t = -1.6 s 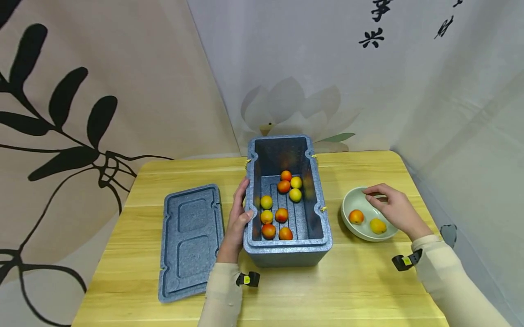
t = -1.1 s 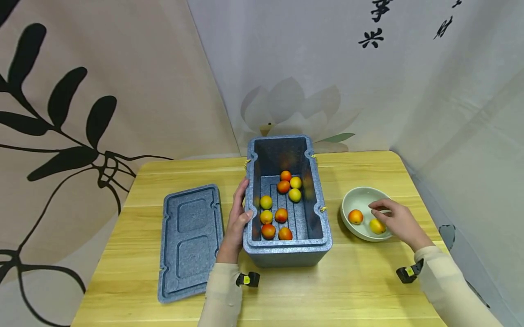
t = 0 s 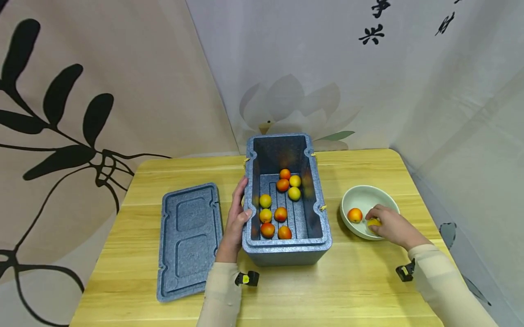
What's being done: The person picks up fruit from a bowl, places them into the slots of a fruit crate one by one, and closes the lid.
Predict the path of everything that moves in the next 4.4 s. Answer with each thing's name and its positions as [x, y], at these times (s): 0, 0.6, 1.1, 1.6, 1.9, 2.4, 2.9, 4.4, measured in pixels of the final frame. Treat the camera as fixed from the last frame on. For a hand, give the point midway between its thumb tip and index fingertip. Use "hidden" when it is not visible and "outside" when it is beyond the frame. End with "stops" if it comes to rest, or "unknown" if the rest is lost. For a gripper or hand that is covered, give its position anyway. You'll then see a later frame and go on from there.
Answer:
yellow round fruit: [374, 223] [373, 222] [369, 214] [360, 203] [357, 196] [353, 183] [340, 170] [295, 154]
right hand: [362, 224] [360, 222] [357, 213] [350, 202] [348, 194] [346, 180] [333, 167] [288, 150]

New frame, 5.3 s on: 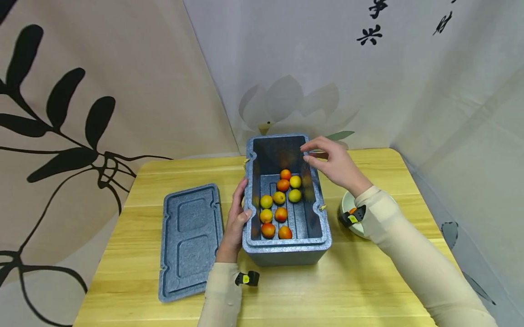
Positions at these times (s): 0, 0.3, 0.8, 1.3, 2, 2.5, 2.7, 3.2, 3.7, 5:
orange-red round fruit: [352, 213] [352, 213] [352, 213] [352, 213] [352, 213] [354, 214] [354, 214] [354, 215] [356, 216] [358, 194]
right hand: [298, 154] [315, 155] [337, 162] [352, 180] [352, 197] [349, 205] [349, 208] [346, 213] [346, 216] [348, 191]

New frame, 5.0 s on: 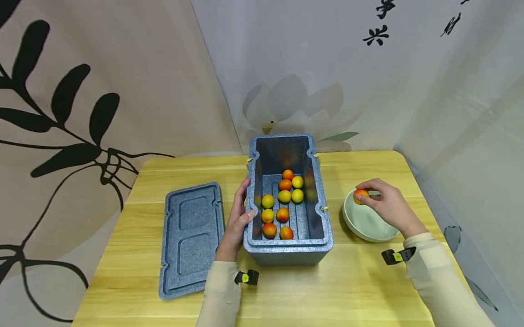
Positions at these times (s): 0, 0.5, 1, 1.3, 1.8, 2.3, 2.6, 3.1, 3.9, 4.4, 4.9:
orange-red round fruit: [361, 196] [357, 184] [344, 172] [338, 168] [333, 165] [318, 159] [312, 157] [298, 155] [296, 175] stops
left hand: [247, 193] [246, 193] [246, 194] [246, 193] [246, 194] [246, 194] [246, 194] [246, 194] [246, 193] [245, 194] [232, 213]
right hand: [351, 192] [346, 180] [335, 169] [329, 164] [322, 163] [310, 154] [302, 154] [287, 154] [285, 155] [295, 160] [343, 189]

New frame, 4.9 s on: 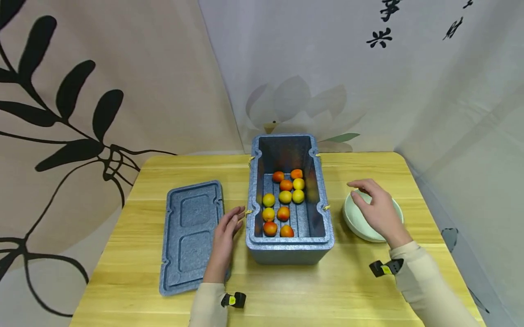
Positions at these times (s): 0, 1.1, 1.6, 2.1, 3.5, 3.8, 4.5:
blue-gray foam lid: [195, 234] [195, 234] [195, 234] [195, 236] [181, 243] [172, 241] [180, 210]
left hand: [234, 211] [167, 251] [143, 241] [151, 243] [140, 257] unknown
right hand: [344, 189] [250, 286] [222, 248] [219, 240] [214, 245] [206, 245] [225, 214]

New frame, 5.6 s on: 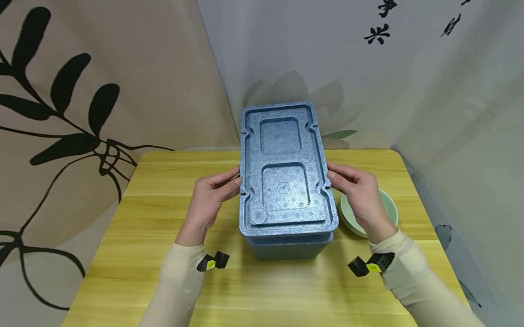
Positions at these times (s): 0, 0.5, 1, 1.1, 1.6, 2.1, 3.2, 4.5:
blue-gray foam lid: [283, 164] [283, 132] [298, 107] [302, 113] [297, 160] [294, 166] [287, 173] [288, 175]
left hand: [234, 175] [230, 155] [231, 147] [234, 150] [226, 157] [243, 171] [242, 176] [243, 182]
right hand: [324, 168] [331, 152] [342, 133] [344, 133] [348, 141] [333, 160] [320, 170] [323, 178]

